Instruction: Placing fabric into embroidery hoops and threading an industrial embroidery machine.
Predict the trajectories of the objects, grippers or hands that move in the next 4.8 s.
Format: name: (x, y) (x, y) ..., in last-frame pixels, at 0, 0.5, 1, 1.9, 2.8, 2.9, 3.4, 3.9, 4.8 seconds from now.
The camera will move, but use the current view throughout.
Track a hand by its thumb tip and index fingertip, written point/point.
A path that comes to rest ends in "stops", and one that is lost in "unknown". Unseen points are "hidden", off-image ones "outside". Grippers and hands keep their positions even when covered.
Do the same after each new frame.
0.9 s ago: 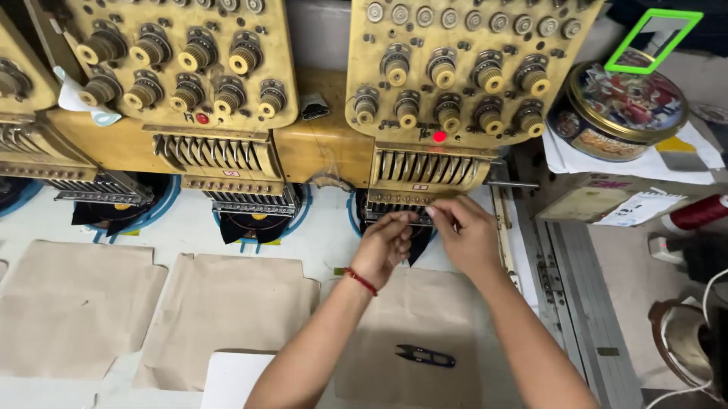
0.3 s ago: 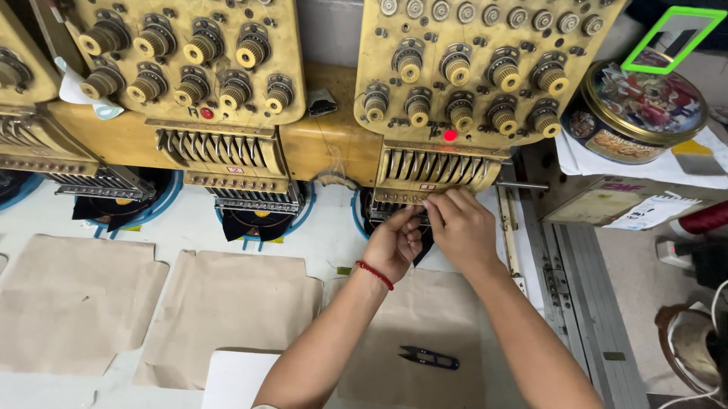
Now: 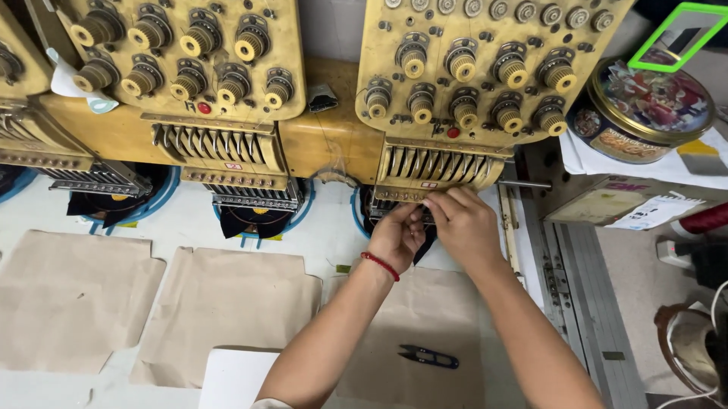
thin dark embroidery thread: (421, 203) (424, 207) (424, 208) (417, 221) (421, 234) (421, 228) (420, 224) (418, 223) (417, 228)
left hand: (415, 202)/(417, 205) (409, 213)/(416, 216) (410, 214)/(417, 215) (411, 223)/(418, 224) (404, 247)/(409, 245) (407, 240)/(415, 238) (411, 226)/(415, 229) (409, 225)/(410, 232) (411, 238)/(416, 239)
right hand: (427, 198)/(428, 198) (430, 199)/(434, 200) (430, 203)/(433, 202) (429, 224)/(428, 205) (431, 229)/(431, 229) (428, 219)/(429, 220) (427, 216)/(429, 217) (423, 218)/(427, 218) (427, 228)/(420, 218)

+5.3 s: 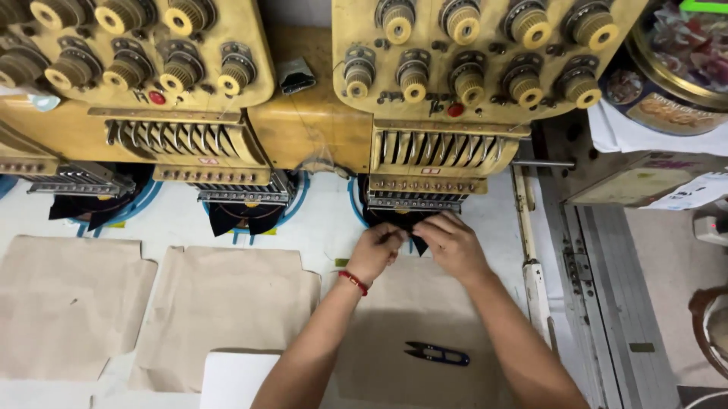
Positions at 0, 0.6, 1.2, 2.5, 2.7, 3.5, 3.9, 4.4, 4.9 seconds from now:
thin dark embroidery thread: (407, 232) (412, 216) (416, 218) (413, 217) (410, 216) (411, 217) (412, 216) (415, 217) (422, 213)
left hand: (401, 237)/(405, 237) (402, 223)/(407, 214) (403, 225)/(411, 221) (407, 219)/(415, 214) (404, 220)/(409, 216) (404, 222)/(409, 215) (406, 222)/(409, 215) (409, 211)/(411, 215) (411, 202)/(416, 202)
right hand: (418, 227)/(411, 228) (417, 215)/(418, 215) (423, 216)/(425, 215) (418, 216)/(419, 214) (418, 215)/(418, 213) (418, 215)/(418, 214) (418, 214)/(419, 212) (422, 212)/(422, 209) (422, 208)/(423, 207)

